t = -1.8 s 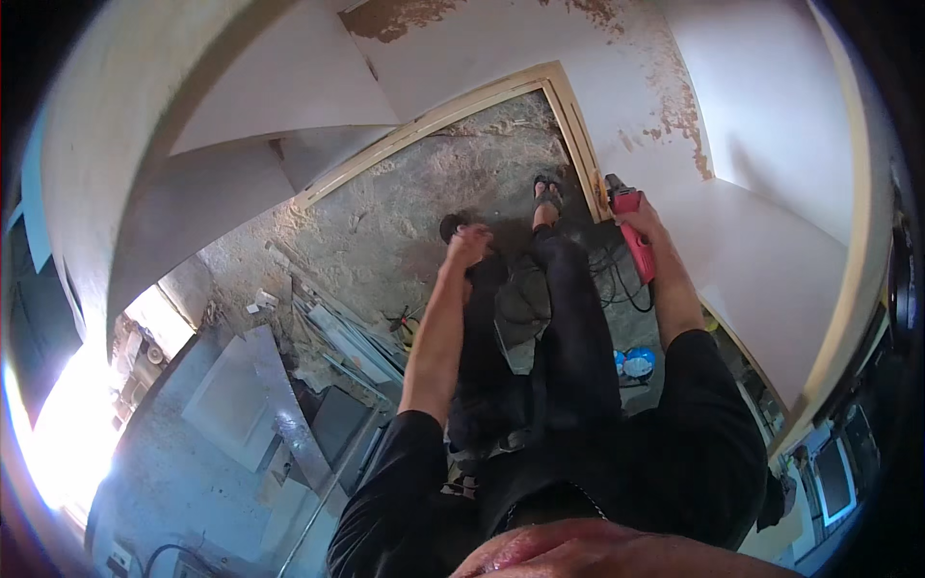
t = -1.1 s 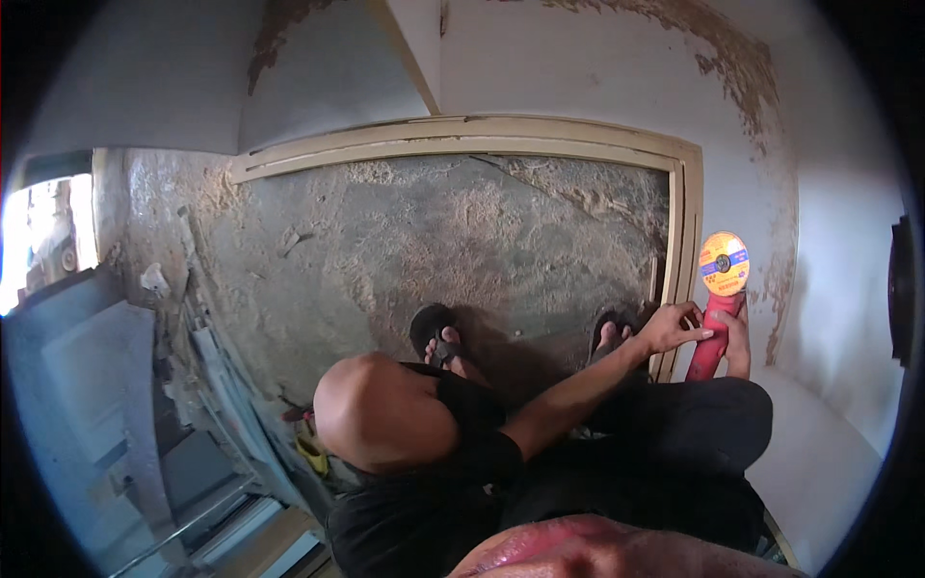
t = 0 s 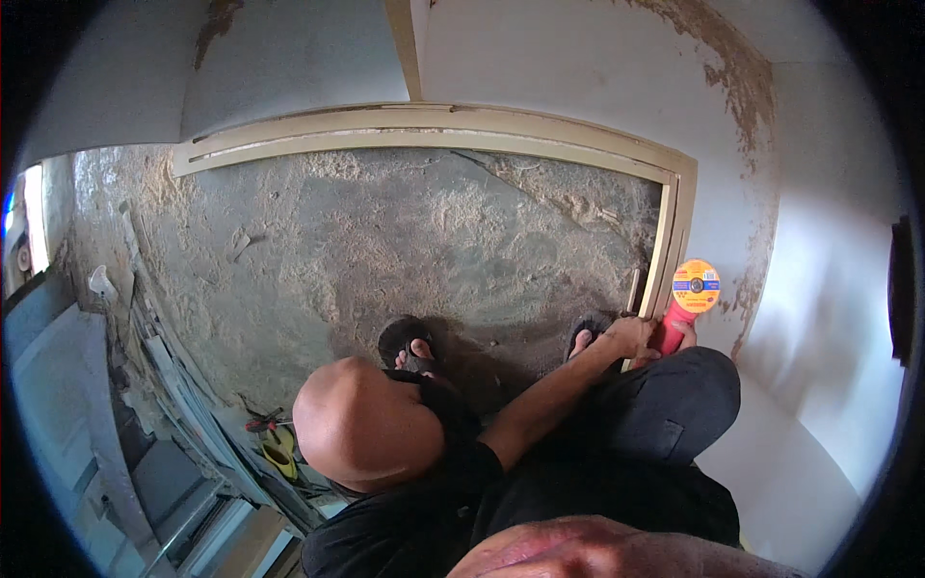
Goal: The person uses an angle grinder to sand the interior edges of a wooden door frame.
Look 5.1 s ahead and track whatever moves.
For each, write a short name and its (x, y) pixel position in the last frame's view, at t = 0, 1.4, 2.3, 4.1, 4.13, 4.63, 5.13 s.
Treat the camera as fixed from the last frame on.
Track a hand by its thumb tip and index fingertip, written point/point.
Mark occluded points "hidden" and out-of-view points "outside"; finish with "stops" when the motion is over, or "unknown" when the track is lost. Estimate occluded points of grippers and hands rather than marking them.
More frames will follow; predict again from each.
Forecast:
red angle grinder with yellow disc: (682, 314) (668, 315) (677, 310) (688, 278) stops
left hand: (655, 357)/(650, 331) (660, 339)/(655, 302) (652, 360)/(655, 310) (681, 342)/(664, 292) stops
right hand: (678, 334)/(681, 318) (663, 318)/(652, 304) (682, 301)/(668, 290) (683, 271)/(699, 243) stops

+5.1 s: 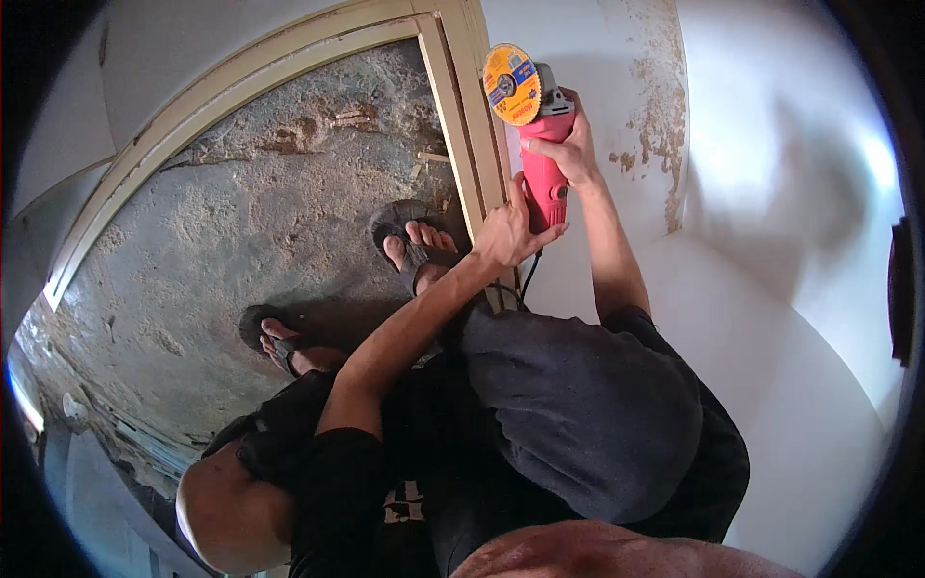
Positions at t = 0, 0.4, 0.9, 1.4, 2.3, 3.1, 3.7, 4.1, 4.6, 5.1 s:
red angle grinder with yellow disc: (541, 140) (540, 141) (540, 139) (540, 134) (536, 103) (567, 90) (581, 120) (573, 126) (571, 132) (554, 128)
left hand: (561, 230)/(515, 175) (563, 229)/(515, 173) (566, 226)/(517, 171) (565, 222)/(516, 167) (563, 197)/(508, 138) (535, 193)/(509, 148) (539, 215)/(541, 184) (537, 227)/(545, 207) (532, 231)/(535, 184) (575, 212)/(537, 170)
right hand: (522, 139)/(545, 90) (520, 140)/(542, 89) (520, 139)/(542, 89) (519, 132)/(542, 82) (511, 96)/(537, 53) (577, 47)/(557, 49) (587, 83)/(579, 77) (576, 95)/(574, 81) (569, 101)/(574, 80) (536, 118)/(567, 82)

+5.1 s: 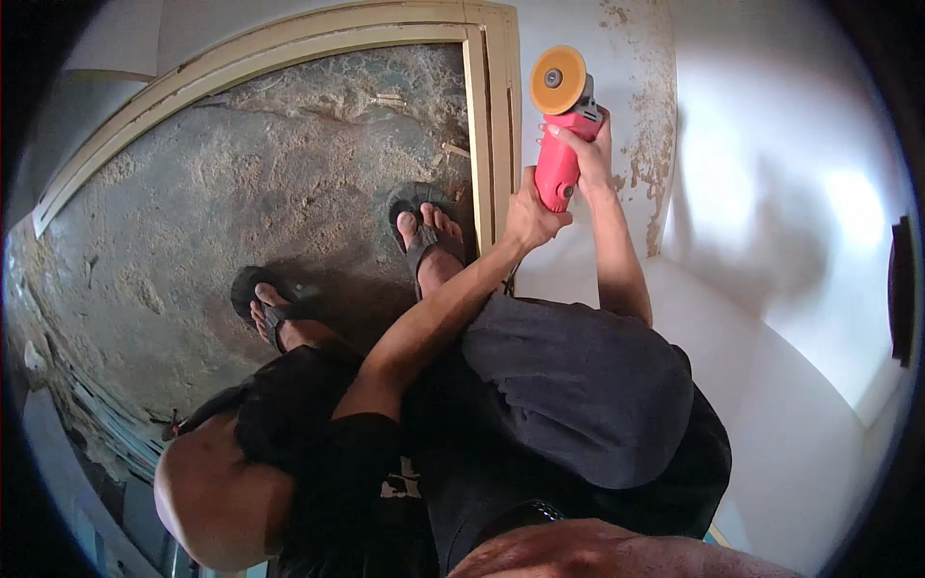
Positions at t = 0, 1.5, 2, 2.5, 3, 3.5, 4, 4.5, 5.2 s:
left hand: (573, 218)/(541, 179) (573, 223)/(532, 216) stops
right hand: (550, 130)/(578, 104) (538, 140)/(566, 104) (535, 138)/(562, 104) (534, 137)/(561, 103) (535, 137)/(562, 103) (535, 136)/(560, 101) (535, 135)/(559, 100) (535, 133)/(560, 99) (541, 141)/(570, 106)

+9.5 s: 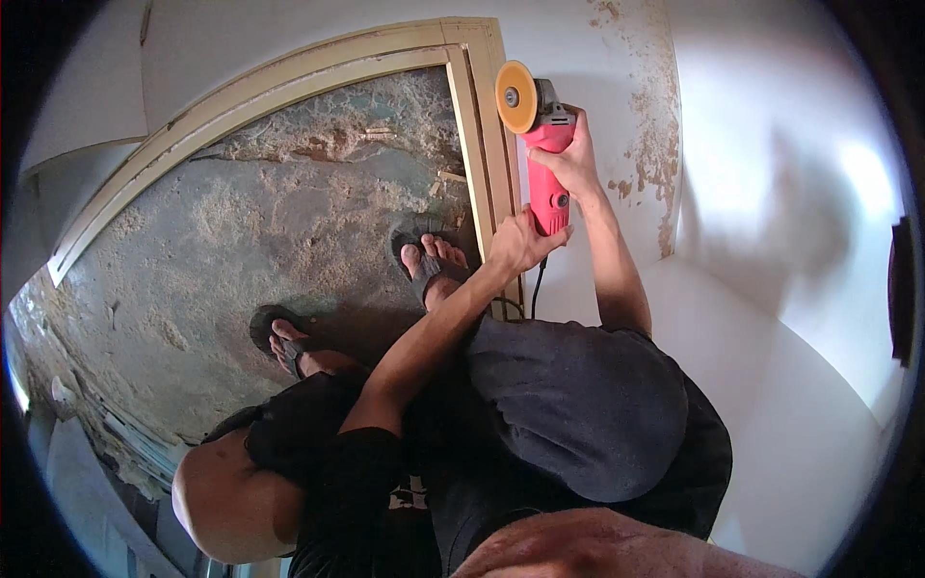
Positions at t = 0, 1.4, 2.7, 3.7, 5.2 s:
red angle grinder with yellow disc: (546, 147) (546, 140) (544, 136) (544, 129) (544, 119)
left hand: (568, 231)/(535, 221) (570, 225)/(535, 215) (570, 221)/(539, 212) (569, 214)/(534, 207) (571, 203)/(534, 198)
right hand: (529, 148)/(552, 107) (529, 142)/(552, 100) (527, 136)/(551, 97) (527, 130)/(551, 91) (525, 119)/(549, 81)

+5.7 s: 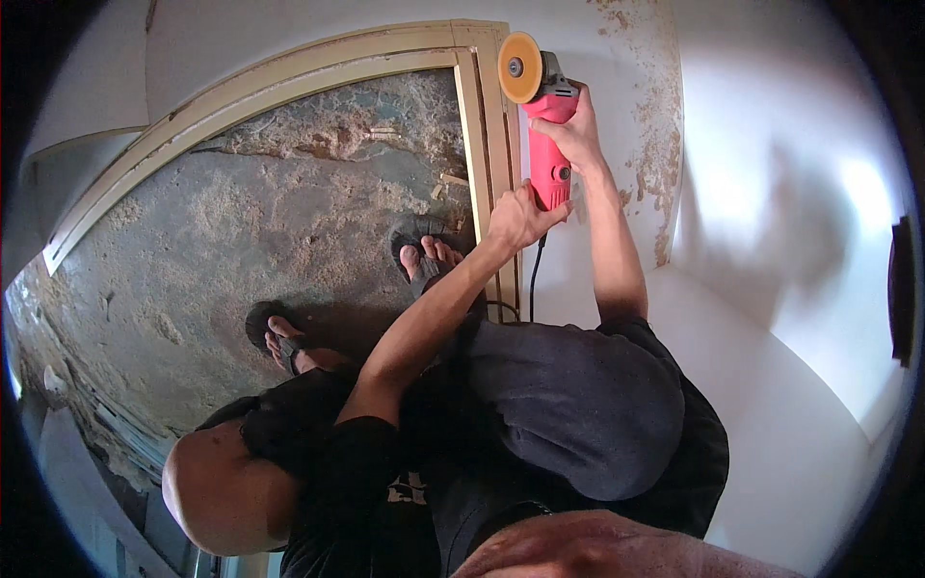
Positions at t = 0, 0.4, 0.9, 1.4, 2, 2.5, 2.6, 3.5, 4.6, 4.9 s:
red angle grinder with yellow disc: (548, 121) (546, 117) (547, 109) (547, 104) (546, 95) (544, 89) (543, 89) (543, 85) (546, 93) (545, 95)
left hand: (571, 207)/(533, 198) (569, 203)/(532, 195) (570, 195)/(534, 192) (570, 188)/(536, 185) (567, 178)/(539, 183) (567, 172)/(539, 175) (567, 170)/(536, 173) (568, 167)/(539, 170) (569, 177)/(543, 184) (570, 180)/(543, 183)
right hand: (530, 119)/(554, 82) (529, 114)/(554, 79) (528, 107)/(553, 73) (526, 99)/(553, 65) (525, 90)/(551, 58) (524, 84)/(551, 54) (524, 83)/(550, 53) (524, 80)/(550, 50) (525, 88)/(551, 57) (524, 92)/(550, 60)

